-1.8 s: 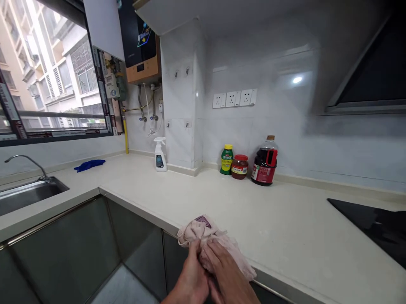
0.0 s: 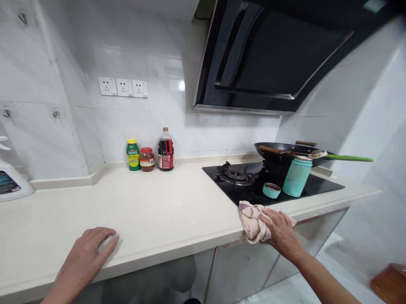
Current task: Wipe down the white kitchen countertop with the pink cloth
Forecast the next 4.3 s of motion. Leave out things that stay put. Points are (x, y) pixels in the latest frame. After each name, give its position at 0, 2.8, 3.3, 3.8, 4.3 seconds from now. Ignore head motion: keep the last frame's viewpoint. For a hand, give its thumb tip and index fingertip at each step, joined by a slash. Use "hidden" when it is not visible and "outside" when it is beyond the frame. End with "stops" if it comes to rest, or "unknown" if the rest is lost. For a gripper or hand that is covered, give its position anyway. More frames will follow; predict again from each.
pink cloth: (260, 221) (154, 187) (190, 184) (170, 206) (200, 205)
right hand: (265, 234)/(258, 218) (144, 192)/(147, 185) (188, 185)/(189, 179) (163, 218)/(162, 205) (200, 210)/(198, 203)

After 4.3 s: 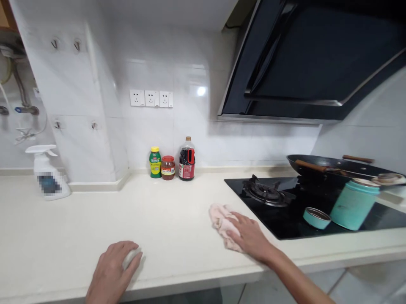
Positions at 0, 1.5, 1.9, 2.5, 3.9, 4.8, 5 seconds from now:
pink cloth: (227, 225) (206, 191) (167, 191) (113, 216) (142, 251) (158, 261) (140, 272)
right hand: (229, 232)/(225, 222) (203, 193)/(205, 187) (163, 193)/(165, 185) (104, 232)/(101, 219) (139, 268)/(135, 250) outside/(143, 260) outside/(118, 286)

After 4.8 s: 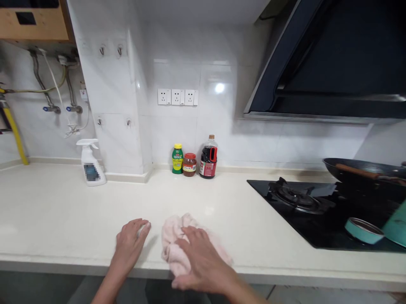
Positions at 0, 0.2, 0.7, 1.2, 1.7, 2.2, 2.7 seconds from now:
pink cloth: (188, 247) (173, 254) (198, 233) (213, 232) (159, 256) (243, 255) (235, 238)
right hand: (173, 289)/(174, 244) (160, 290)/(156, 262) (210, 217)/(206, 213) (203, 235)/(203, 219) (140, 270)/(137, 251) (240, 260)/(234, 242) (222, 240)/(223, 224)

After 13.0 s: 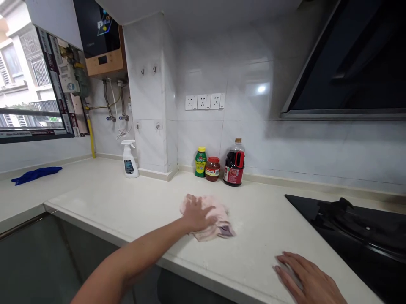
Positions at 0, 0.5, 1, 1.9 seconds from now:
pink cloth: (208, 217) (212, 257) (139, 230) (241, 284)
left hand: (218, 219)/(213, 207) (213, 262)/(218, 240) (139, 227)/(146, 215) outside/(251, 280)

